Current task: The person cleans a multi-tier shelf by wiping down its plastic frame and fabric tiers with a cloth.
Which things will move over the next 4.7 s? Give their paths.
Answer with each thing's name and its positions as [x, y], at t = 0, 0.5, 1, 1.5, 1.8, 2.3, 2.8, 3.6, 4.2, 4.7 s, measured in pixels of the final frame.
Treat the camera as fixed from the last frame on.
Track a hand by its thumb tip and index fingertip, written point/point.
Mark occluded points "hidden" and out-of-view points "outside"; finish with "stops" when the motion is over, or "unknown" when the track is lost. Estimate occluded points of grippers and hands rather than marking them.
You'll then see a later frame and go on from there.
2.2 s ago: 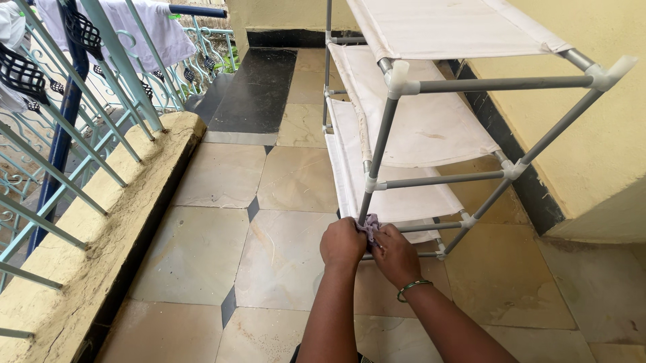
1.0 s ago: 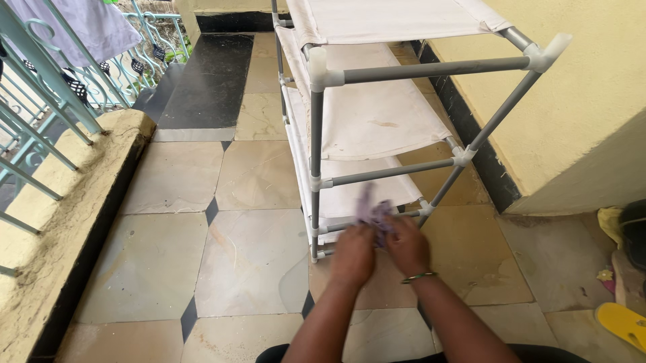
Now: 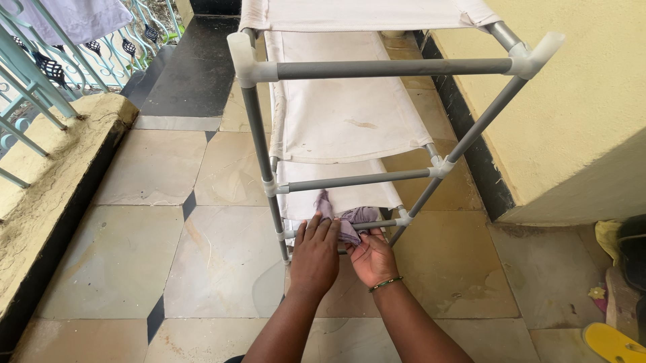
multi-tier fabric shelf with grey frame: [355, 119] [355, 119] [355, 119] [355, 119] [355, 119] [355, 119] [355, 119] [318, 105] [303, 114] [293, 113]
purple cleaning cloth: [346, 221] [349, 224] [342, 226] [355, 222] [356, 223] [350, 231] [250, 208] [334, 255] [302, 239] [319, 246]
left hand: [331, 245]/[335, 219] [333, 247]/[341, 220] [324, 243]/[328, 218] [339, 248]/[348, 225] [338, 249]/[344, 226] [339, 251]/[351, 233] [245, 208]/[249, 187] [328, 248]/[343, 224] [291, 226]/[283, 194] [311, 236]/[312, 213]
right hand: [366, 234]/[365, 218] [366, 232]/[369, 214] [357, 237]/[362, 221] [366, 231]/[363, 217] [365, 234]/[365, 219] [345, 249]/[341, 234] [411, 198]/[453, 177] [425, 164]/[461, 133] [371, 221]/[403, 174] [385, 216]/[415, 171]

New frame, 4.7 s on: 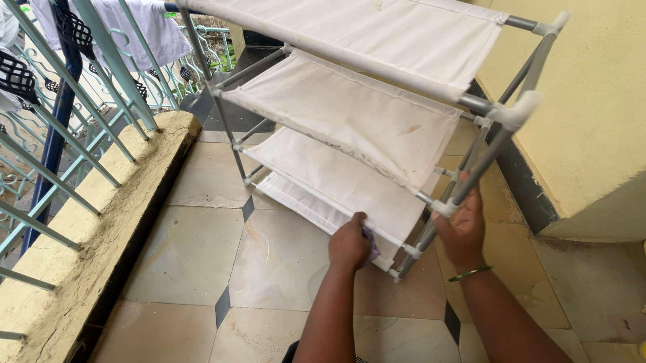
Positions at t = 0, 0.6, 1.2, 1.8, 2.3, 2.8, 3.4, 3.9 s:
multi-tier fabric shelf with grey frame: [353, 126] [343, 140] [343, 143] [352, 145] [353, 144] [350, 147] [366, 149] [380, 151]
purple cleaning cloth: [369, 244] [406, 266] [431, 240] [452, 224] [440, 228] [443, 232] [477, 214] [381, 220]
left hand: [363, 235]/[362, 215] [404, 254]/[401, 227] [410, 246]/[411, 227] [371, 241]/[367, 221] [368, 242]/[367, 222] [370, 244]/[369, 224] [254, 223]/[251, 207] [270, 247]/[266, 239]
right hand: [436, 214]/[463, 175] [494, 194]/[502, 165] [439, 248]/[438, 234] [457, 232]/[456, 216] [446, 241]/[443, 227] [443, 237]/[441, 226] [483, 227]/[479, 219] [408, 214]/[388, 207]

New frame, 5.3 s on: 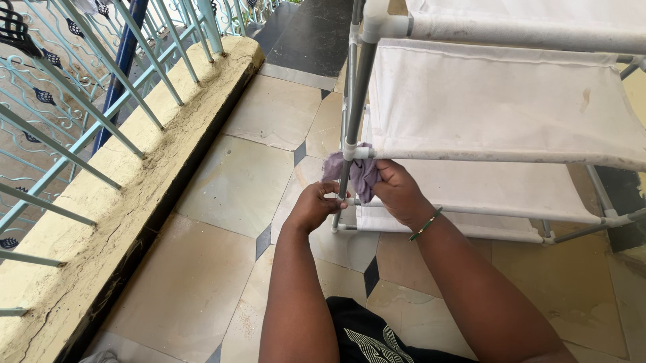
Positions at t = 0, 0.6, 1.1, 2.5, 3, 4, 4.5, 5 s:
multi-tier fabric shelf with grey frame: [490, 126] [490, 124] [491, 123] [497, 109] [494, 107] [502, 103] [498, 104] [494, 102]
purple cleaning cloth: [353, 171] [345, 167] [346, 162] [349, 140] [353, 142] [365, 191] [363, 201] [379, 222]
left hand: [343, 205]/[343, 193] [338, 200]/[342, 186] [337, 196]/[338, 180] [341, 190]/[342, 171] [346, 183]/[338, 164] [365, 179]/[360, 153] [363, 175]/[356, 152] [361, 174]/[355, 151]
right hand: [372, 186]/[357, 165] [342, 168]/[342, 160] [339, 161]/[338, 149] [347, 134]/[349, 123] [342, 144]/[349, 132] [354, 196]/[356, 195] [355, 206]/[361, 200] [384, 207]/[376, 201]

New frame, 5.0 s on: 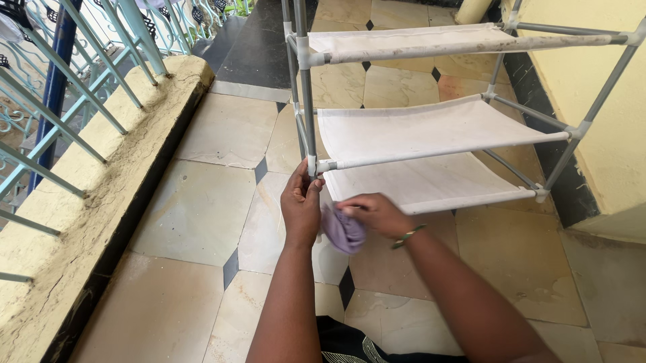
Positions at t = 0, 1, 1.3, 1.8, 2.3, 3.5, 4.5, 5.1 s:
multi-tier fabric shelf with grey frame: [432, 96] [429, 90] [428, 88] [424, 89] [425, 87] [412, 95] stops
purple cleaning cloth: [343, 229] [416, 166] [341, 190] [335, 178] [368, 166] [272, 190] [345, 199] [351, 204]
left hand: [317, 183]/[308, 161] [316, 188]/[298, 151] [315, 185]/[297, 150] [313, 196]/[294, 155] [310, 192]/[295, 150] [294, 193]/[279, 153] [295, 182]/[270, 148] [294, 195]/[288, 169]
right hand: [346, 212]/[338, 208] [418, 150]/[418, 149] [363, 190]/[352, 191] [349, 188]/[339, 181] [369, 176]/[356, 165] [328, 177]/[323, 170] [363, 195]/[366, 191] [398, 179]/[387, 173]

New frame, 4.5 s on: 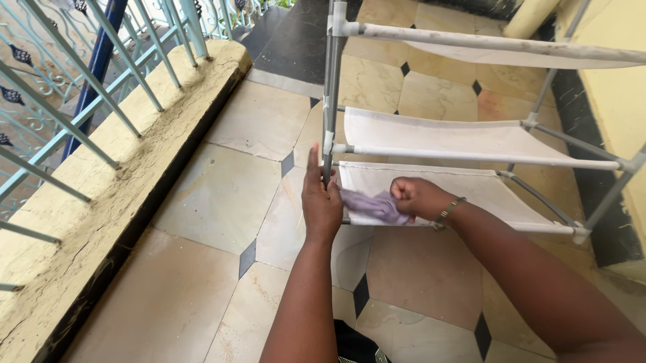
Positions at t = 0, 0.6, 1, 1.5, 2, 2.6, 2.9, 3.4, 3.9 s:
multi-tier fabric shelf with grey frame: [469, 109] [471, 108] [470, 114] [469, 113] [465, 114] [463, 124] [459, 122] [463, 125] [460, 120]
purple cleaning cloth: [376, 207] [385, 213] [368, 199] [355, 188] [343, 194] [373, 198] [516, 195] [518, 197] [526, 195]
left hand: [331, 182]/[312, 144] [326, 195]/[325, 168] [330, 196]/[331, 177] [329, 197]/[329, 182] [329, 194]/[329, 183] [325, 195]/[326, 182] [323, 193]/[325, 176] [324, 194]/[327, 170] [327, 193]/[329, 169]
right hand: [394, 206]/[398, 202] [440, 195]/[428, 187] [471, 177]/[470, 170] [376, 185]/[370, 178] [381, 198]/[368, 197] [427, 207]/[400, 208] [515, 188]/[537, 194] [508, 188]/[509, 185] [487, 193]/[491, 185]

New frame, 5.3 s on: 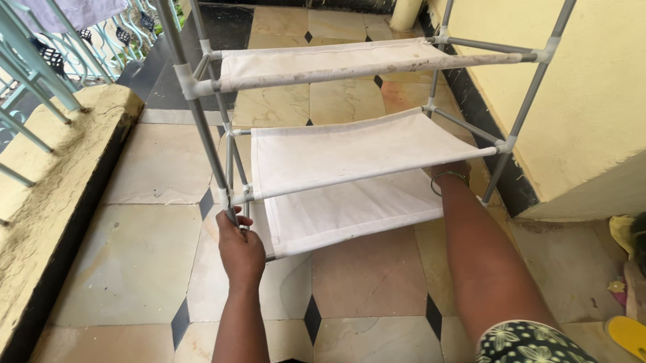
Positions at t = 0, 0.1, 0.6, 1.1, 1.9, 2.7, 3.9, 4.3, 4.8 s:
multi-tier fabric shelf with grey frame: [358, 121] [358, 123] [361, 121] [366, 129] [372, 126] [375, 119] [370, 130] [371, 126] [369, 131]
purple cleaning cloth: hidden hidden [330, 212] [289, 231] [269, 260] [348, 129] [308, 150] [289, 154] [232, 186]
left hand: [244, 235]/[238, 211] [243, 236]/[237, 212] [245, 237]/[239, 213] [248, 239]/[243, 217] [250, 240]/[244, 220] [250, 225]/[234, 205] [232, 229]/[227, 215] [234, 226]/[227, 214] [236, 226]/[232, 215]
right hand: [417, 160]/[424, 152] [414, 156]/[421, 149] [354, 204]/[354, 196] [325, 262]/[310, 258] [324, 279]/[301, 268] [368, 186]/[354, 157] [316, 144]/[311, 144] [289, 176]/[280, 176] [305, 185]/[293, 176]

